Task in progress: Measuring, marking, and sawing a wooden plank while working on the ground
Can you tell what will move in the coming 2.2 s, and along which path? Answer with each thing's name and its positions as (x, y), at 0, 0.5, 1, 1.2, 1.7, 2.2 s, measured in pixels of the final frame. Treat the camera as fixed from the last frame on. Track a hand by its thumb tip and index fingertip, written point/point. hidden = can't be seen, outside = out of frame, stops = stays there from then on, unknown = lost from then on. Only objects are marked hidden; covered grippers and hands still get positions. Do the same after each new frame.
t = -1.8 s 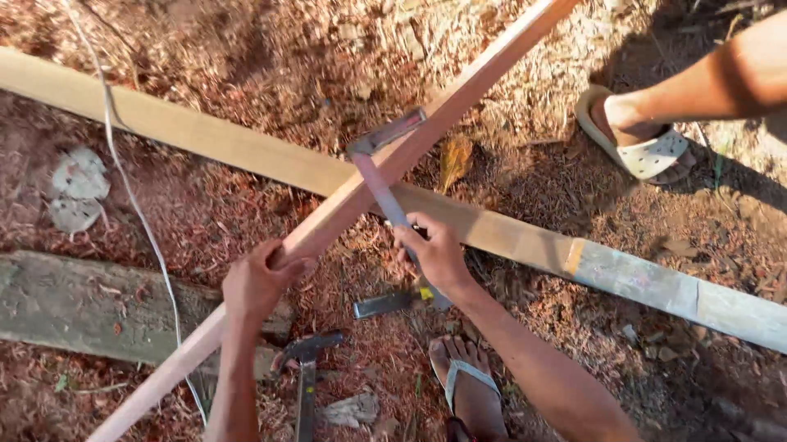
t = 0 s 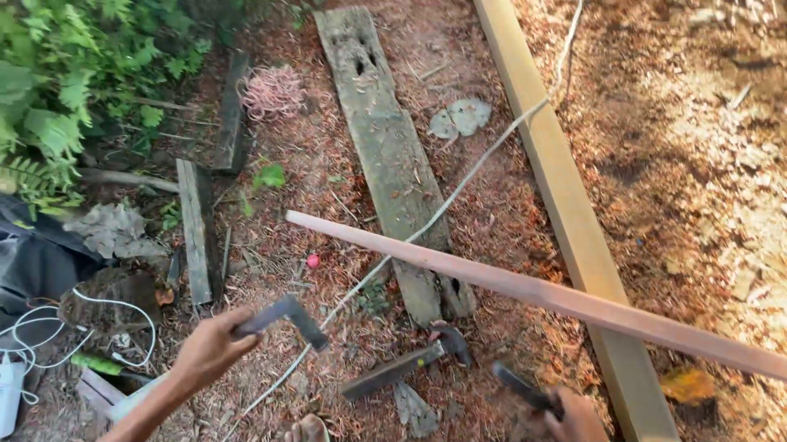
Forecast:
metal try square: (264, 319) (314, 248) (305, 247) (233, 246) (333, 150) (378, 174)
yellow-handled chisel: (531, 393) (516, 263) (390, 157) (399, 163) stops
short yellow pencil: hidden hidden hidden (423, 146) (409, 156) (408, 154)
left hand: (261, 334)/(262, 332) (320, 259)/(318, 252) (305, 256)/(294, 267) (237, 262)/(237, 259) (324, 159)/(332, 145) (391, 188)/(397, 163)
right hand: (546, 414)/(548, 394) (514, 279)/(520, 277) (395, 168)/(402, 169) (423, 162)/(416, 157) (411, 166)/(417, 164) (427, 168)/(423, 151)

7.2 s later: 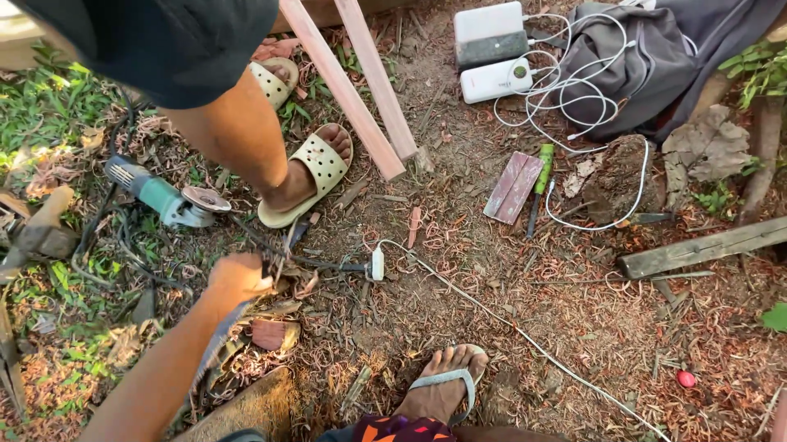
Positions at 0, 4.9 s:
handsaw with dark handle: (228, 325) outside
left hand: (278, 285)/(254, 272) outside
right hand: outside/(629, 415) outside

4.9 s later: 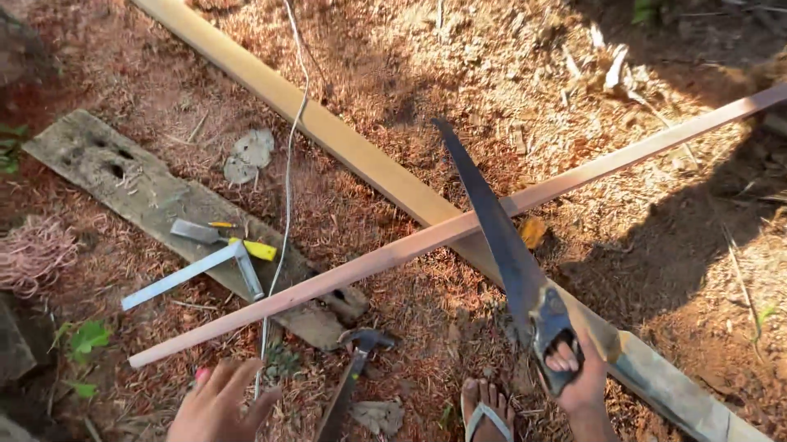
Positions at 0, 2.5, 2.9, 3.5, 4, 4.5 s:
long pinkish wooden strip: (449, 231) (449, 231) (449, 231) (458, 203) stops
handsaw with dark handle: (516, 264) hidden (519, 259) (507, 234) (468, 249) (471, 251)
left hand: (295, 384)/(271, 332) (316, 185)/(294, 162) (391, 264)/(376, 250) (411, 242)/(388, 235) (411, 227)/(390, 238) (418, 225)/(395, 228)

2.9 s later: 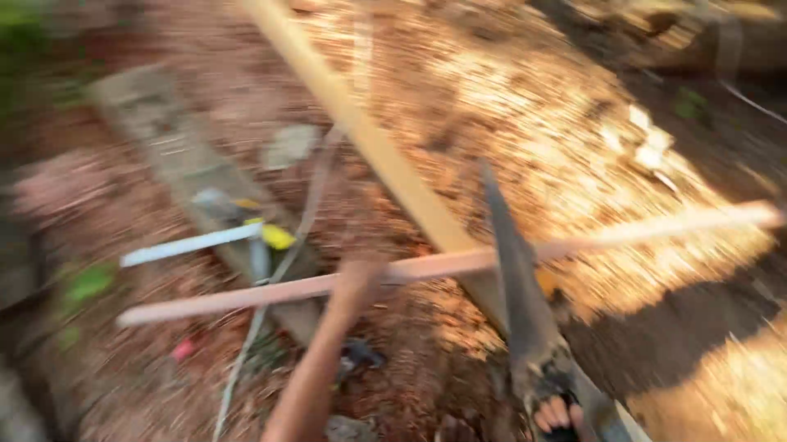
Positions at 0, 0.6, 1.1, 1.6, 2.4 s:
long pinkish wooden strip: (449, 263) (472, 239) stops
handsaw with dark handle: (526, 307) (526, 278) (481, 285) (485, 288) (483, 304)
left hand: (395, 284)/(382, 267) (421, 266)/(398, 254) (424, 251)/(400, 258) (431, 251)/(406, 249) (435, 238)/(404, 259)
right hand: (581, 406)/(567, 423) (584, 376)/(565, 365) (512, 361)/(501, 353) (507, 359)/(503, 335) (500, 364)/(493, 339)

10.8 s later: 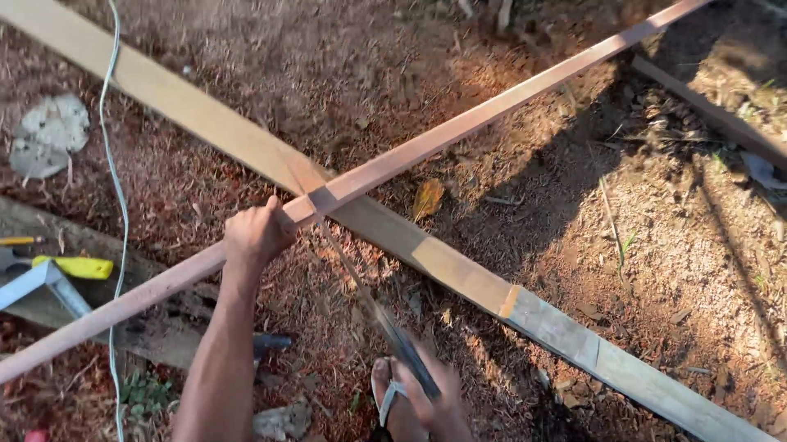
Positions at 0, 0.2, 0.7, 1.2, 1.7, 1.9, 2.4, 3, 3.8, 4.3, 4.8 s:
long pinkish wooden strip: (347, 187) (343, 189) (344, 190) (343, 191) (347, 187) (331, 189) (332, 187) (339, 186) (339, 186) (337, 186) (332, 191)
handsaw with dark handle: (363, 292) (323, 230) (333, 246) (352, 272) (367, 242) (355, 247) (337, 249) (335, 258) (328, 295) (332, 311) (355, 326)
left hand: (281, 217)/(272, 216) (279, 226)/(268, 223) (283, 231)/(270, 223) (285, 218)/(275, 222) (280, 225)/(267, 214) (270, 234)/(260, 219) (285, 233)/(273, 196) (273, 227)/(264, 214) (277, 224)/(264, 215) (270, 228)/(262, 216) (271, 224)/(260, 222)
right hand: (394, 359)/(397, 340) (347, 289)/(340, 285) (366, 318)/(362, 304) (389, 343)/(388, 325) (409, 334)/(410, 299) (400, 339)/(396, 306) (375, 331)/(370, 304) (370, 346)/(369, 314) (439, 390)/(393, 363) (420, 407)/(401, 370) (409, 366)/(394, 354)

